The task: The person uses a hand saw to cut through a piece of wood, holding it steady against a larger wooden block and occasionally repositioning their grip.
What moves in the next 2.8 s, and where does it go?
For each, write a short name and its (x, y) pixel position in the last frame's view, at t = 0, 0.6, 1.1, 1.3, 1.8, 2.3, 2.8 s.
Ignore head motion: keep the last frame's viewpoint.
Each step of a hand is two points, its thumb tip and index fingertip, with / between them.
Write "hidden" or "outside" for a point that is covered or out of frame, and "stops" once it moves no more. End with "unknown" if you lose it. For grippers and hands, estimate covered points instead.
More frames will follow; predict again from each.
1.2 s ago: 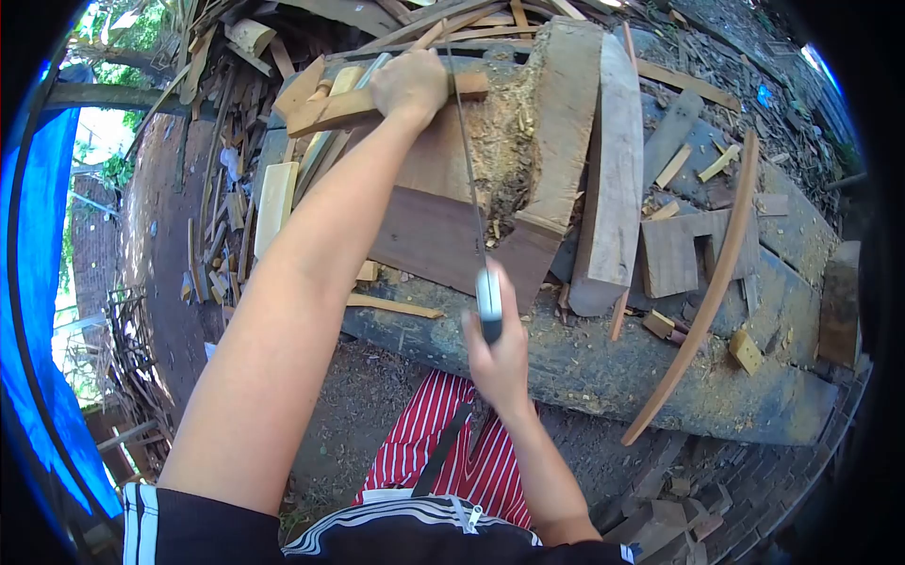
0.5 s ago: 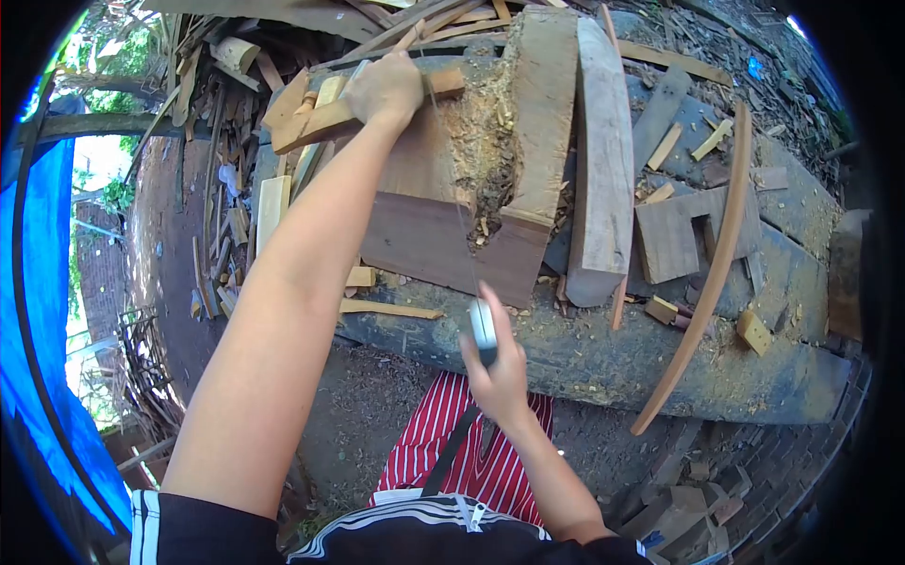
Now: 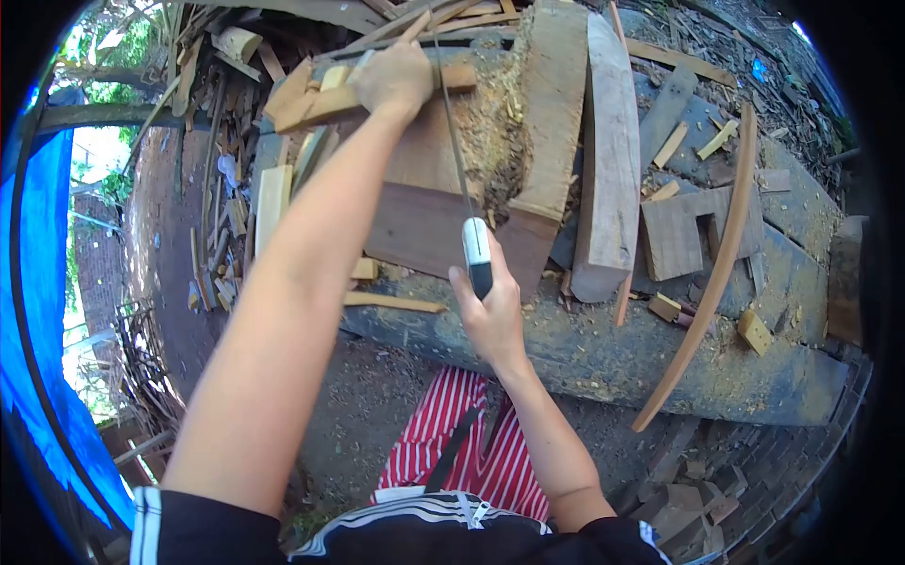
hand saw with white and black handle: (464, 191) (484, 249) (473, 201) (468, 223) (471, 247) (488, 266) (487, 258)
right hand: (459, 271)/(483, 220) (473, 332)/(487, 295) (466, 284)/(474, 280) (459, 301)/(470, 285) (465, 326)/(477, 313) (485, 352)/(495, 339) (484, 344)/(492, 323)

